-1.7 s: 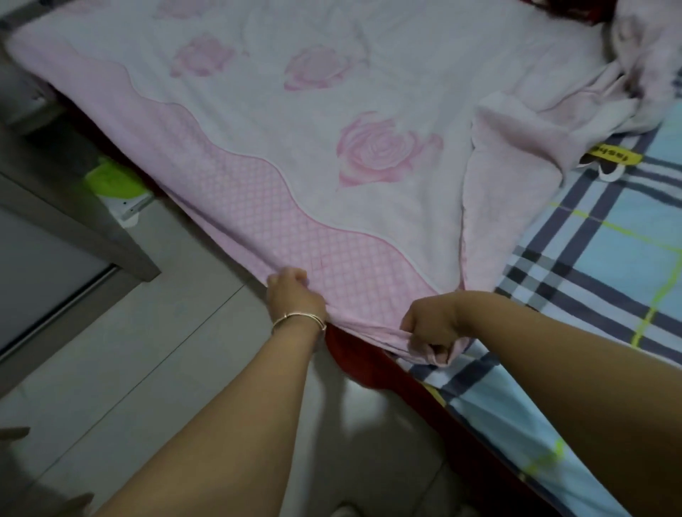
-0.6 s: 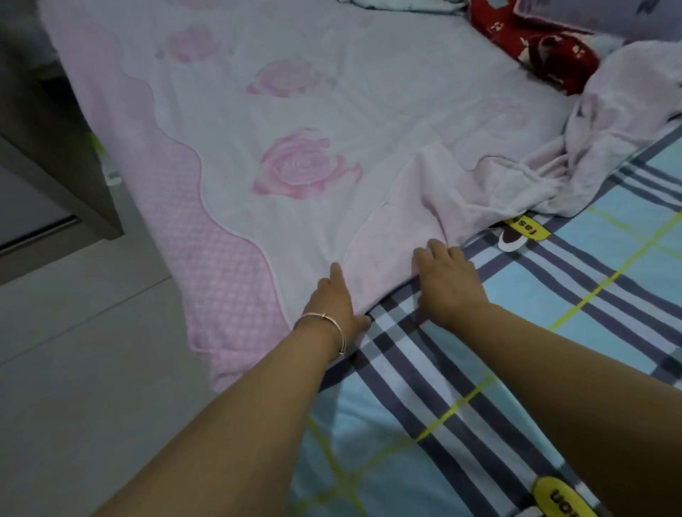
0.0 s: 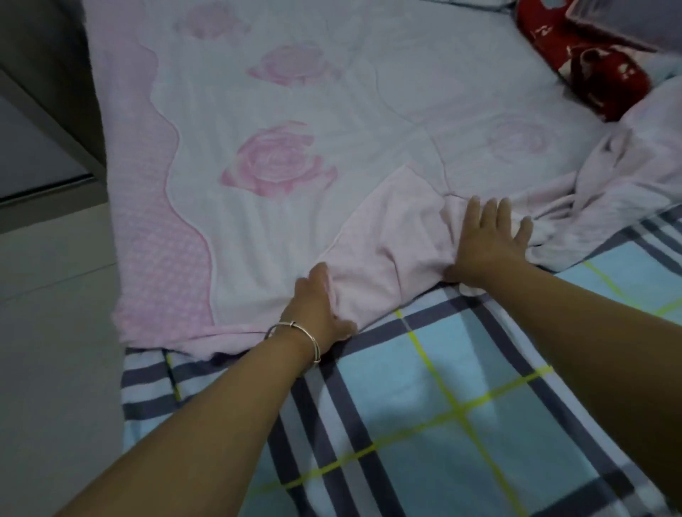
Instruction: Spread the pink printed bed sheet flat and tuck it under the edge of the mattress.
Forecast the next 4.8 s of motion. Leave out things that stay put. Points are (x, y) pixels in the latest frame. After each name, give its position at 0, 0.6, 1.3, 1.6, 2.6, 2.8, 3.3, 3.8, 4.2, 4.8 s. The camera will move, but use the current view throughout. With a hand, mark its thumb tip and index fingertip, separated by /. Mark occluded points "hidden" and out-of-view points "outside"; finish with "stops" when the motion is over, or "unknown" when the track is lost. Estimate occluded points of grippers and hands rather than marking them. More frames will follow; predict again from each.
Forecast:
pink rose-printed bed sheet: (352, 160) (406, 217) (412, 258) (425, 296) (359, 353) (330, 379) (274, 400) (316, 398) (443, 328) (542, 240)
left hand: (352, 324)/(330, 280) outside outside outside outside outside outside outside outside/(395, 502) (651, 354)/(639, 360)
right hand: (443, 267)/(480, 196) (420, 421)/(438, 411) (442, 469)/(415, 444) outside outside outside outside/(246, 514) outside (408, 482)/(394, 465) outside

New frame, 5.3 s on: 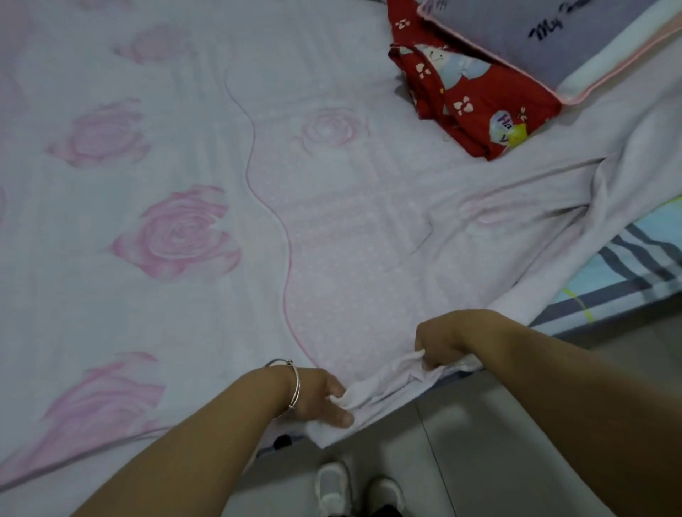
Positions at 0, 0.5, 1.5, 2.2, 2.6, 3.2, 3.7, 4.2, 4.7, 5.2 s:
pink rose-printed bed sheet: (288, 213) (379, 201) (614, 160) outside outside outside outside outside outside outside
left hand: (356, 421)/(344, 420) (513, 315)/(491, 302) outside/(662, 188) outside outside outside outside outside outside outside
right hand: (427, 364)/(436, 363) (522, 235)/(507, 232) (679, 178)/(677, 190) outside outside outside outside outside outside outside

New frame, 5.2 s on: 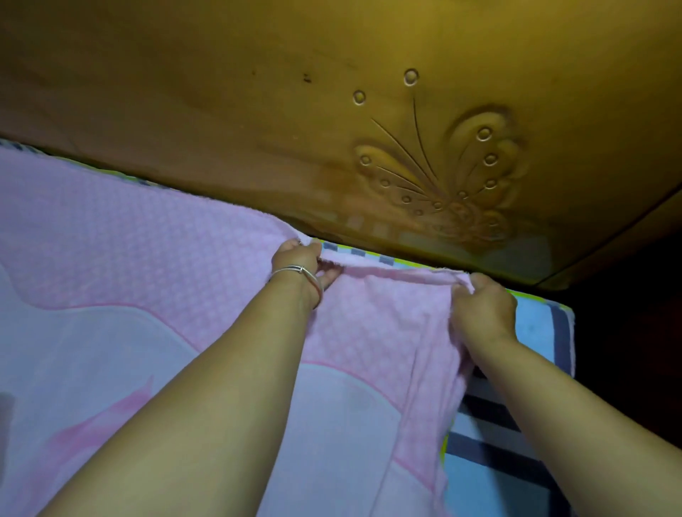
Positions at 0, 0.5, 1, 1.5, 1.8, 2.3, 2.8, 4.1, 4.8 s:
pink rose-printed bed sheet: (213, 330) (236, 342) (240, 394) (218, 455) (195, 480) outside outside (276, 516) (340, 462)
left hand: (323, 244)/(313, 232) (405, 306)/(399, 278) (449, 404)/(426, 350) (458, 450)/(447, 397) outside/(422, 445) outside outside outside outside
right hand: (463, 277)/(460, 289) (480, 268)/(480, 281) (459, 406)/(462, 409) (478, 439)/(474, 417) (424, 360)/(432, 363) (461, 444)/(475, 476) (450, 413)/(487, 373) (537, 405)/(500, 349) (574, 315)/(557, 292)

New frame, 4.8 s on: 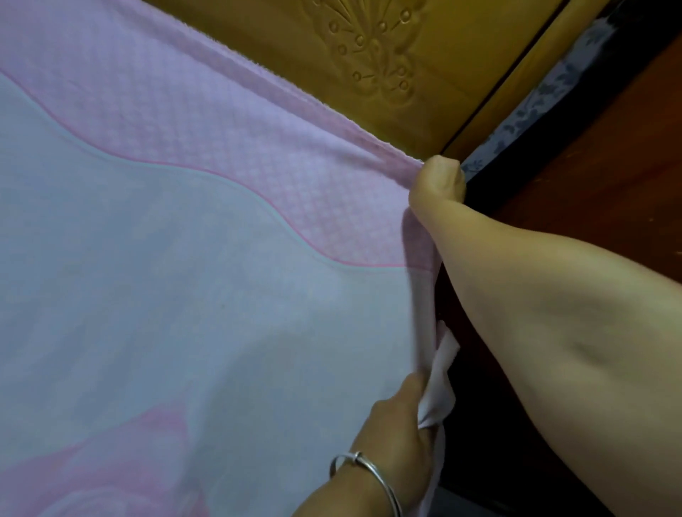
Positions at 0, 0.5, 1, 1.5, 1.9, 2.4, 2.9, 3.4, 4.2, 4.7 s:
pink rose-printed bed sheet: (213, 277) (215, 281) (193, 270) (113, 389) outside hidden hidden hidden hidden hidden
left hand: (441, 411)/(440, 363) (444, 404)/(462, 389) (383, 437)/(384, 388) outside/(346, 463) outside unknown
right hand: (448, 178)/(439, 170) (415, 196)/(431, 174) (412, 205)/(424, 181) (369, 305)/(375, 271) outside/(317, 461) outside unknown

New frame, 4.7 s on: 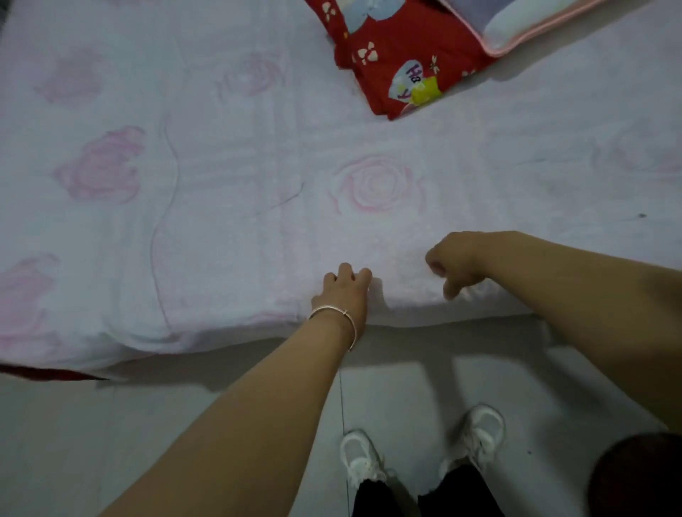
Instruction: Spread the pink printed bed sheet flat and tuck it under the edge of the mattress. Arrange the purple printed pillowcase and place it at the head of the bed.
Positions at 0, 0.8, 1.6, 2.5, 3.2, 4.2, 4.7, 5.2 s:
pink rose-printed bed sheet: (309, 192) (279, 145) (107, 178) (7, 220) outside (43, 195) (172, 117) (172, 117)
left hand: (351, 315)/(362, 278) (416, 246)/(428, 226) (87, 302)/(101, 283) outside outside outside/(9, 292) (208, 233)/(219, 217) (335, 133)/(344, 118)
right hand: (443, 293)/(445, 277) (488, 203)/(477, 192) (113, 259)/(122, 249) outside outside (39, 287)/(51, 275) (241, 223)/(251, 206) (357, 130)/(369, 114)

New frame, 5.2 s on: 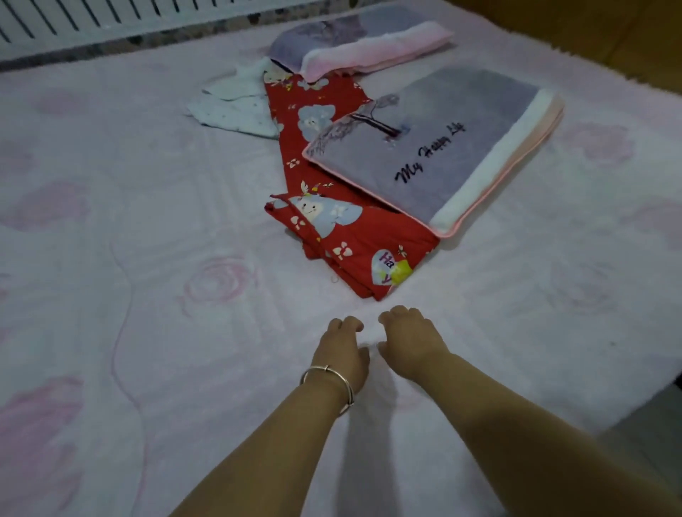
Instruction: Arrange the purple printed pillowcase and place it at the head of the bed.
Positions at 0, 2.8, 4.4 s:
purple "My Happy Life" pillowcase: (437, 144) (512, 83) (643, 68)
left hand: (363, 346)/(360, 324) (466, 30)/(446, 50) (596, 95)/(583, 107)
right hand: (381, 336)/(380, 313) (544, 99)/(541, 110) (668, 53)/(674, 60)

